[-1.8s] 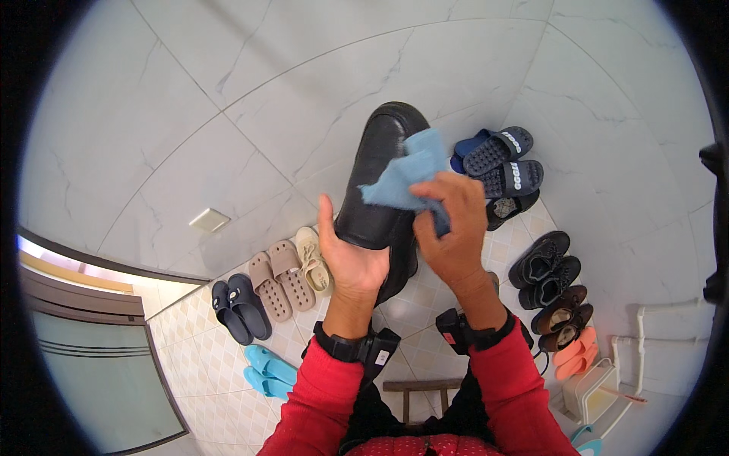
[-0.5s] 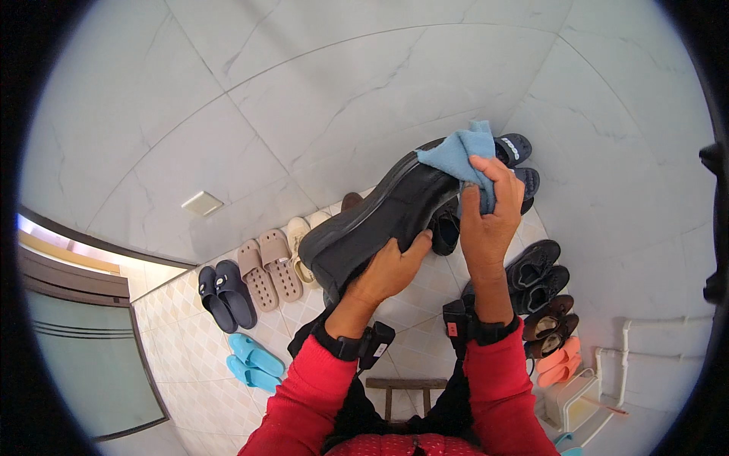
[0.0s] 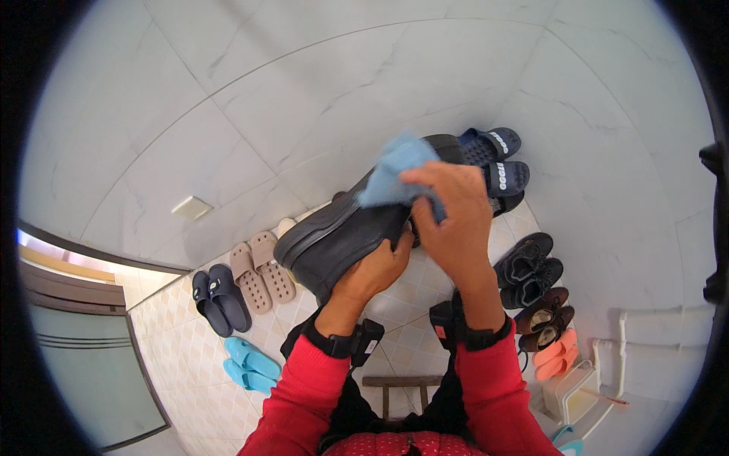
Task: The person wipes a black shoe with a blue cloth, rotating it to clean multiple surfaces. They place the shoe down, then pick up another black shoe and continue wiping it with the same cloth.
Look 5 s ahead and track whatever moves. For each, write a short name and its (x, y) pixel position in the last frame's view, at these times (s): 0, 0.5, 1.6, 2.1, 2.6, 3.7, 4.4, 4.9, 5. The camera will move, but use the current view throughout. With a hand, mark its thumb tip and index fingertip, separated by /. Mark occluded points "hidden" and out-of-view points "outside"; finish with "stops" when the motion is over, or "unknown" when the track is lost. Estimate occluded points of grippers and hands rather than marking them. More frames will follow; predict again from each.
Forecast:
black leather slip-on shoe: (357, 223) (385, 204) (372, 203) (403, 223) (410, 221) (398, 212) stops
blue cloth: (399, 173) (384, 168) (370, 186) (404, 207) (416, 207) (398, 201) stops
left hand: (407, 232)/(401, 222) (376, 228)/(382, 206) (352, 198)/(364, 184) (372, 203)/(382, 188) (384, 203)/(393, 186) (367, 200)/(380, 184) stops
right hand: (424, 197)/(413, 173) (408, 200)/(399, 176) (388, 221)/(378, 194) outside outside outside outside outside outside

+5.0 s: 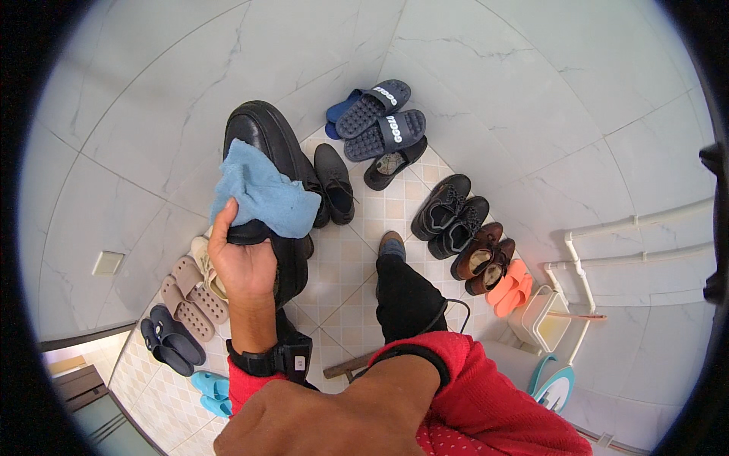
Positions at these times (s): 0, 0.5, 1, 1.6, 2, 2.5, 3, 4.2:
black leather slip-on shoe: (267, 201) (260, 197) (229, 187) (239, 213) (259, 222) (251, 219) (247, 202) (261, 206)
blue cloth: (262, 190) (259, 189) (222, 190) (239, 163) (255, 166) (303, 122) (305, 117) (315, 108)
left hand: (227, 203)/(237, 181) (224, 201)/(238, 177) (208, 205)/(219, 181) (270, 208)/(275, 186) (306, 234)/(298, 223) (297, 220)/(275, 204) (257, 201)/(270, 183) (261, 188)/(289, 160)

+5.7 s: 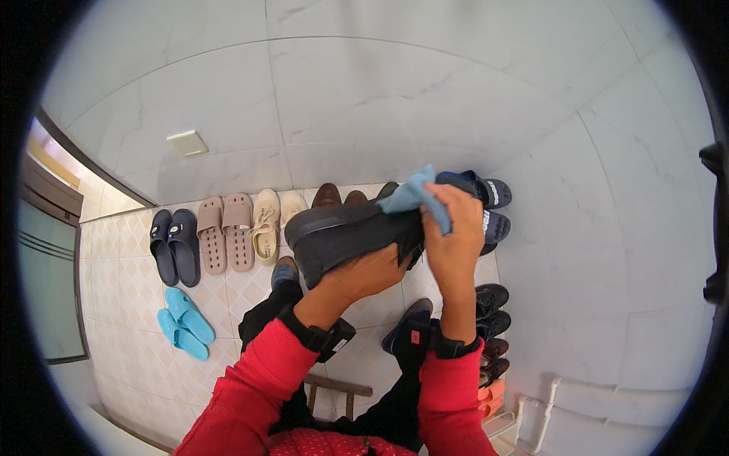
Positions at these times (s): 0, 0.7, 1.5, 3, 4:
black leather slip-on shoe: (372, 230) (377, 181) (423, 227) (398, 205) (366, 234)
blue cloth: (418, 196) (400, 196) (498, 198) (437, 193) (369, 243)
left hand: (402, 258)/(403, 241) (352, 175)/(380, 170) (405, 245)/(418, 228) (366, 199)/(389, 189) (396, 273)/(406, 256)
right hand: (442, 205)/(448, 187) (404, 219)/(410, 201) (499, 200)/(508, 191) (438, 208)/(453, 190) (383, 252)/(380, 230)

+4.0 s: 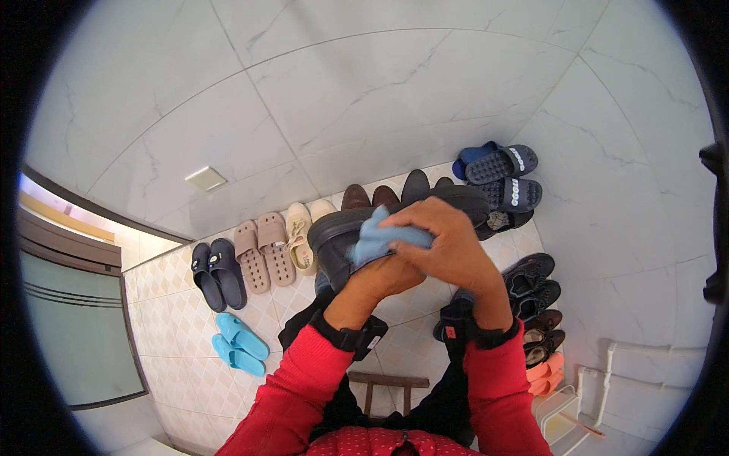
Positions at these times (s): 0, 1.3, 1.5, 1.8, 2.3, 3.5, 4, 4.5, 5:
black leather slip-on shoe: (387, 228) (391, 220) (386, 225) (394, 214) (393, 212) (386, 172) (369, 163) (374, 170) (388, 181)
blue cloth: (384, 237) (481, 166) (412, 191) (499, 165) (500, 165) (432, 181) (389, 274) (431, 194) (478, 178)
left hand: (424, 261)/(431, 243) (424, 241)/(416, 223) (424, 244)/(415, 225) (421, 238)/(413, 210) (420, 237)/(409, 208) (365, 187)/(384, 170) (336, 178)/(352, 163) (338, 179)/(354, 166) (387, 187)/(397, 178)
right hand: (399, 243)/(392, 222) (481, 177)/(490, 158) (435, 204)/(434, 182) (497, 170)/(506, 154) (495, 171)/(506, 155) (436, 191)/(439, 176) (401, 276)/(393, 261) (426, 203)/(425, 182) (480, 171)/(485, 158)

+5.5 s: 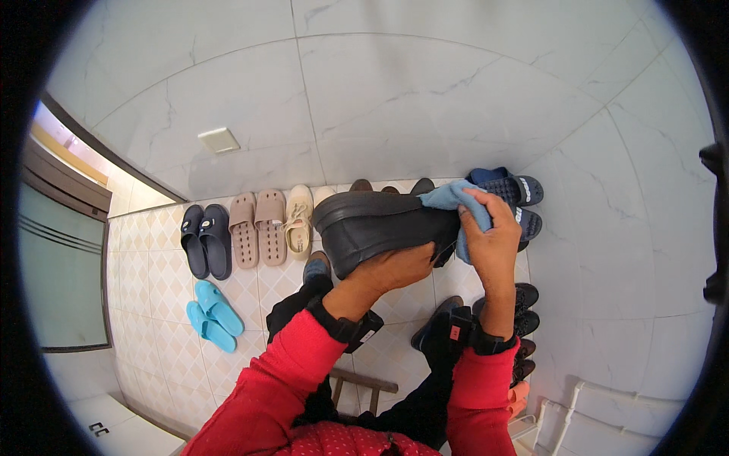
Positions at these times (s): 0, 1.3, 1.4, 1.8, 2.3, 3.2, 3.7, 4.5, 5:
black leather slip-on shoe: (393, 226) (401, 225) (396, 226) (423, 208) (411, 179) (371, 176) (385, 176) (389, 195) (386, 189)
blue cloth: (458, 205) (494, 202) (467, 205) (507, 194) (444, 204) (416, 224) (416, 205) (433, 215) (432, 215)
left hand: (429, 250)/(425, 240) (424, 251)/(425, 228) (427, 248)/(424, 228) (447, 224)/(439, 208) (403, 176)/(419, 168) (368, 162)/(381, 147) (385, 168)/(390, 165) (384, 178)/(387, 184) (373, 172)/(379, 176)
right hand: (466, 208)/(471, 192) (494, 210)/(500, 197) (480, 213)/(485, 196) (513, 195)/(525, 185) (447, 213)/(450, 197) (398, 239)/(422, 199) (416, 231)/(427, 199) (447, 208)/(446, 198) (450, 213)/(451, 199)

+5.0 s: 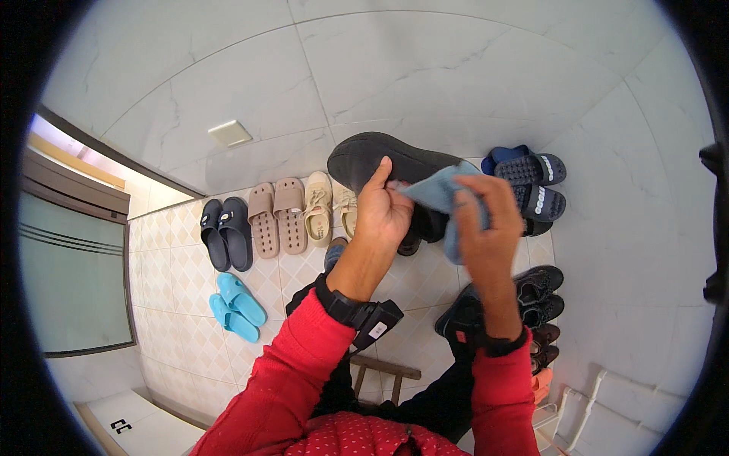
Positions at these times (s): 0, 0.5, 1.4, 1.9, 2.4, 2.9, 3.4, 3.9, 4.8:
black leather slip-on shoe: (401, 171) (391, 183) (418, 175) (403, 180) (410, 169) (421, 170) (402, 164) (381, 144) (393, 162)
blue cloth: (449, 197) (430, 189) (405, 196) (460, 183) (435, 199) (420, 188) (475, 184) (481, 182) (467, 189)
left hand: (386, 154)/(393, 158) (425, 170)/(434, 174) (394, 163)/(418, 162) (416, 162)/(435, 161) (381, 152)/(405, 149) (390, 154)/(416, 149) (419, 169)/(427, 165) (451, 190)/(457, 191) (422, 170)/(430, 165)
right hand: (468, 195)/(469, 180) (429, 194)/(429, 180) (416, 206)/(417, 192) (465, 181)/(472, 171) (443, 201)/(449, 194) (432, 194)/(438, 179) (483, 182)/(492, 170) (486, 182)/(490, 168) (473, 193)/(476, 179)

